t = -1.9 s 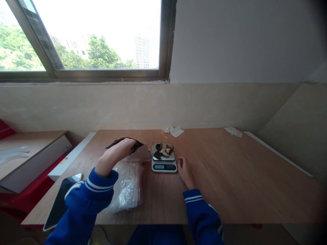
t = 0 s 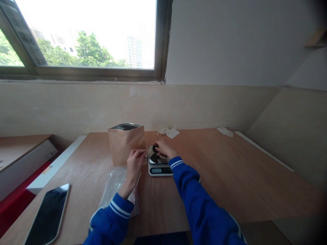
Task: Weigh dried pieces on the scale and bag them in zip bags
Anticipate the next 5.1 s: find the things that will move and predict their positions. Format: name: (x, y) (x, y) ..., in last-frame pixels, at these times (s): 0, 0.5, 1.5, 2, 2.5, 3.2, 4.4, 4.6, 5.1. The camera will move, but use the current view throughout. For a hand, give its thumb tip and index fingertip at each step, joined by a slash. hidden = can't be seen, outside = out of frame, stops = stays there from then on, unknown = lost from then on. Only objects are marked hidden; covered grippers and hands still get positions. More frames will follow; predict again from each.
small dark dried peel piece: (155, 147) (165, 140) (185, 165) (186, 164) (193, 164) (198, 166) stops
large pale dried peel piece: (150, 152) (159, 149) (156, 149) stops
tan dried peel piece: (162, 156) (162, 156) (162, 156) (162, 156) (162, 156) (162, 156) (161, 159) (154, 163) (150, 176)
left hand: (145, 153)/(146, 152) (153, 148)/(155, 148) (143, 161)/(146, 162) (139, 180)/(141, 179) (137, 180)/(136, 177) (148, 179)/(147, 181) (139, 169)/(140, 181) (141, 169)/(142, 180) (141, 169)/(145, 177)
right hand: (157, 147)/(153, 147) (166, 139)/(163, 138) (189, 161)/(185, 160) (189, 160)/(186, 160) (195, 162)/(193, 159) (159, 173)/(157, 174) (162, 160)/(161, 156) (158, 155)/(157, 155) (156, 150)/(152, 149)

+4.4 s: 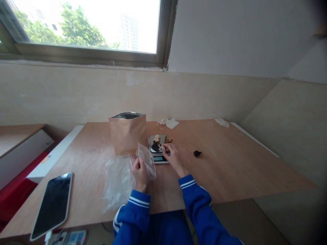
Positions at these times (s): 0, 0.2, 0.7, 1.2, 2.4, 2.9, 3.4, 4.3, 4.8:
large pale dried peel piece: (157, 138) (157, 138) (156, 139) hidden (149, 150) (149, 153) stops
tan dried peel piece: (163, 148) (157, 151) (152, 164) (153, 163) hidden hidden hidden hidden hidden
flat dark dried peel piece: (155, 146) (155, 146) (155, 146) hidden hidden (158, 148) (156, 154) (156, 162) (156, 161)
curled brown dried peel piece: (169, 140) (169, 140) (169, 140) (169, 140) (169, 140) (169, 140) (169, 140) (167, 141) (160, 144)
left hand: (141, 158)/(143, 168) (144, 158)/(145, 167) (143, 158)/(147, 165) (146, 157)/(149, 165) (146, 156)/(150, 161) (145, 156)/(148, 162) (144, 156)/(149, 163) (148, 159)/(150, 167) (146, 158)/(149, 166)
right hand: (163, 149)/(162, 145) (161, 144)/(159, 144) (158, 140)/(154, 138) (153, 141)/(152, 137) (149, 148)/(148, 145) (159, 150)/(155, 146) (157, 148)/(156, 147) (167, 142)/(165, 136) (158, 145)/(157, 140)

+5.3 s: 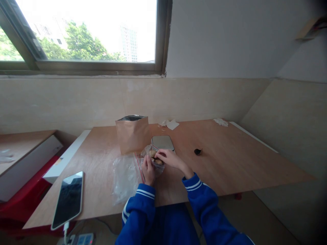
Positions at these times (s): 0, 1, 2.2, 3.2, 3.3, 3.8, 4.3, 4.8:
clear zip bag with red seal: (155, 160) (157, 157) (164, 161) (165, 163) (165, 163) (166, 163) stops
left hand: (148, 157)/(152, 163) (152, 158)/(155, 165) (155, 156)/(156, 160) (152, 155)/(154, 156) (152, 155)/(153, 156) (153, 155)/(153, 156) (153, 156)/(153, 157) (156, 157)/(156, 158)
right hand: (156, 155)/(155, 159) (162, 159)/(159, 153) (175, 153)/(167, 149) (178, 156)/(173, 156) (178, 156)/(173, 156) (180, 156)/(177, 155) (180, 156)/(178, 156) (182, 156)/(180, 156)

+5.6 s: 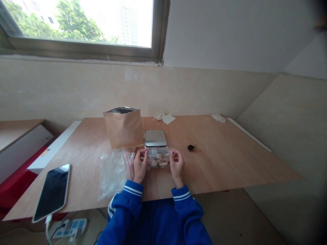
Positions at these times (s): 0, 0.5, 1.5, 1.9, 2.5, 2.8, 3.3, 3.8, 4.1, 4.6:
left hand: (147, 151)/(147, 152) (150, 153)/(151, 153) (150, 153)/(150, 152) (151, 153)/(150, 153) (150, 153)/(150, 153) (153, 154)/(153, 154) stops
right hand: (171, 152)/(171, 152) (170, 152)/(169, 151) (168, 152)/(167, 151) (165, 153)/(164, 153) (165, 154)/(163, 153) (165, 154)/(164, 153) (165, 154)/(163, 154) (162, 155)/(161, 155) (162, 155)/(161, 156) (163, 154)/(162, 150)

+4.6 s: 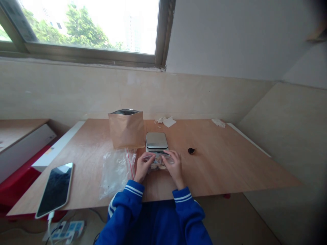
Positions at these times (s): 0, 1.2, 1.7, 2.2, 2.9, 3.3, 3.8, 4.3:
right hand: (163, 156)/(163, 151) (158, 154)/(156, 159) (159, 155)/(158, 161) (159, 155)/(158, 158) (162, 156)/(162, 160) (165, 157)/(163, 161) (161, 158)/(161, 163) (165, 159)/(165, 163)

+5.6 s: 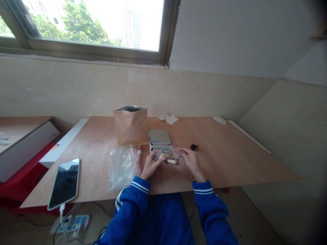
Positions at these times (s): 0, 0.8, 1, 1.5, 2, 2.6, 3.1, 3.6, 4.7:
small dark dried peel piece: (194, 147) (194, 147) (194, 147) (194, 147) (194, 147) (188, 154) (187, 150) (164, 136) (164, 136)
clear zip bag with red seal: (168, 155) (169, 157) (166, 158) (173, 153) (184, 137) (187, 137) stops
left hand: (165, 158)/(161, 153) (156, 152)/(160, 153) (152, 150)/(157, 154) (150, 150)/(159, 152) (152, 150)/(160, 157) (155, 150)/(161, 159) (159, 152)/(164, 161) (158, 152)/(163, 161) (124, 114)/(124, 117)
right hand: (178, 148)/(175, 151) (183, 146)/(180, 153) (181, 148)/(178, 151) (178, 153)/(183, 150) (190, 134)/(198, 132) (187, 146)/(184, 144) (186, 152)/(184, 151) (168, 138)/(160, 131) (180, 150)/(177, 148)

